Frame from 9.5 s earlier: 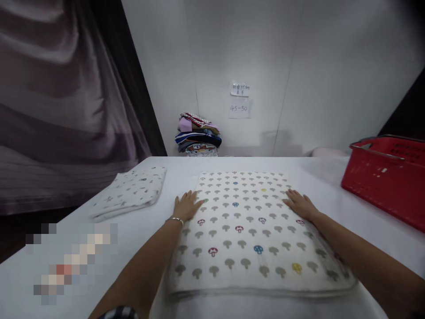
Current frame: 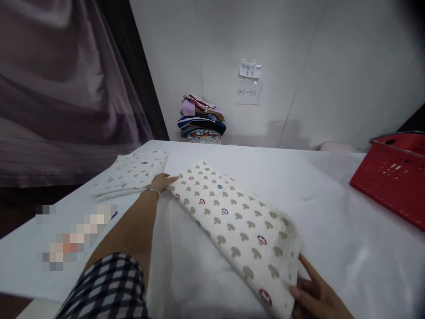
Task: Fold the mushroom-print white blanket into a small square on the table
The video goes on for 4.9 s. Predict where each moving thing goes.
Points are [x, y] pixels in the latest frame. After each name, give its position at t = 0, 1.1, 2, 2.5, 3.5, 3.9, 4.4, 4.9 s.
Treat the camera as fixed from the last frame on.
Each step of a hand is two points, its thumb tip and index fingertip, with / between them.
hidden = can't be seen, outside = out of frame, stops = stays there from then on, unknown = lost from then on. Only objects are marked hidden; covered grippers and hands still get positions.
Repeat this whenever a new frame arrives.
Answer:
left hand: [176, 176]/[169, 175] [228, 183]/[231, 184] [228, 184]/[229, 184] [233, 187]/[232, 189] [229, 186]/[231, 187] [229, 186]/[231, 185] [232, 184]/[232, 185] [232, 184]/[236, 183]
right hand: [296, 282]/[286, 248] [265, 205]/[264, 206] [266, 205]/[261, 206] [268, 205]/[265, 208] stops

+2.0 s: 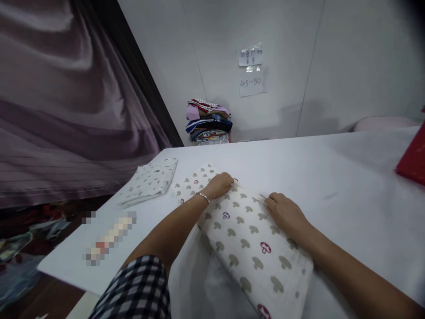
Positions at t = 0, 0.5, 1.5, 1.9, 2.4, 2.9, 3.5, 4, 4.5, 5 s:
left hand: [231, 185]/[233, 185] [236, 188]/[236, 190] [233, 188]/[234, 188] [232, 187]/[235, 186] [236, 185]/[236, 185] [236, 185]/[240, 183] [239, 181]/[242, 181] [232, 181]/[237, 180] [226, 174]/[228, 177] [213, 167]/[215, 169]
right hand: [272, 207]/[267, 208] [276, 207]/[272, 209] [275, 207]/[272, 210] [274, 206]/[270, 209] [277, 206]/[274, 208] [275, 209]/[272, 209] [271, 205]/[270, 206] [270, 203]/[276, 214] [271, 205]/[278, 215] [272, 204]/[281, 216]

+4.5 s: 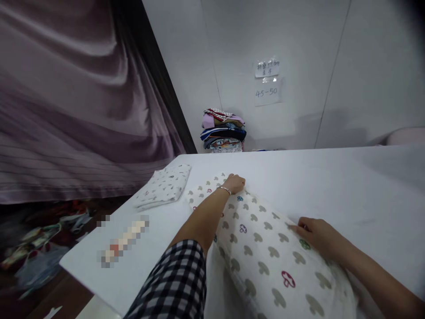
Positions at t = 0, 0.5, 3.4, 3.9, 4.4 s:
white mushroom-print blanket: [256, 239] [256, 237] [245, 224] [253, 200] [251, 203]
left hand: [240, 185]/[242, 188] [227, 176]/[229, 178] [201, 181]/[198, 182] unknown
right hand: [292, 225]/[301, 237] [294, 224]/[305, 240] [242, 184]/[244, 180] [261, 171]/[266, 169] [292, 213]/[295, 207]

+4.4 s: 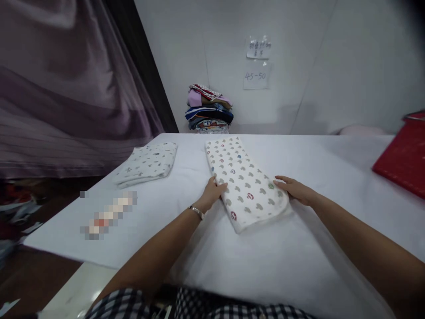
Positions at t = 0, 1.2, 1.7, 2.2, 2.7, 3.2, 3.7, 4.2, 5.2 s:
left hand: [227, 183]/[218, 177] [232, 234]/[241, 224] [224, 236]/[224, 228] [222, 237]/[225, 229] [219, 240]/[223, 234] [219, 244]/[226, 238] [218, 246]/[226, 241] [220, 246]/[227, 241] [220, 250]/[227, 244]
right hand: [273, 181]/[274, 178] [283, 207]/[284, 195] [282, 205]/[282, 195] [273, 206]/[280, 216] [275, 209]/[278, 206] [267, 194]/[270, 194] [270, 189]/[270, 193] [272, 191]/[272, 193] [259, 177]/[262, 180]

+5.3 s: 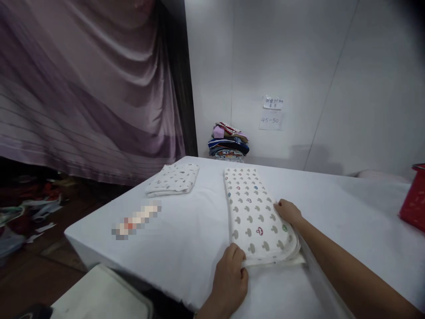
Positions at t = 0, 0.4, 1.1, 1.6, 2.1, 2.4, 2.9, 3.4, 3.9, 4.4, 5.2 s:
left hand: [237, 272]/[246, 266] [237, 273]/[246, 266] [252, 200]/[247, 191] [246, 200]/[238, 192] [237, 185]/[231, 180] [237, 186]/[232, 182] [237, 200]/[231, 194] [237, 203]/[232, 195] [238, 204]/[233, 196] unknown
right hand: [276, 204]/[278, 208] [272, 208]/[271, 200] [261, 219]/[262, 208] [253, 205]/[254, 195] [248, 205]/[249, 196] [249, 203]/[249, 196] [270, 191]/[268, 194] [268, 189]/[267, 190] [266, 189]/[267, 191] [265, 185]/[265, 188] [265, 190]/[269, 193]

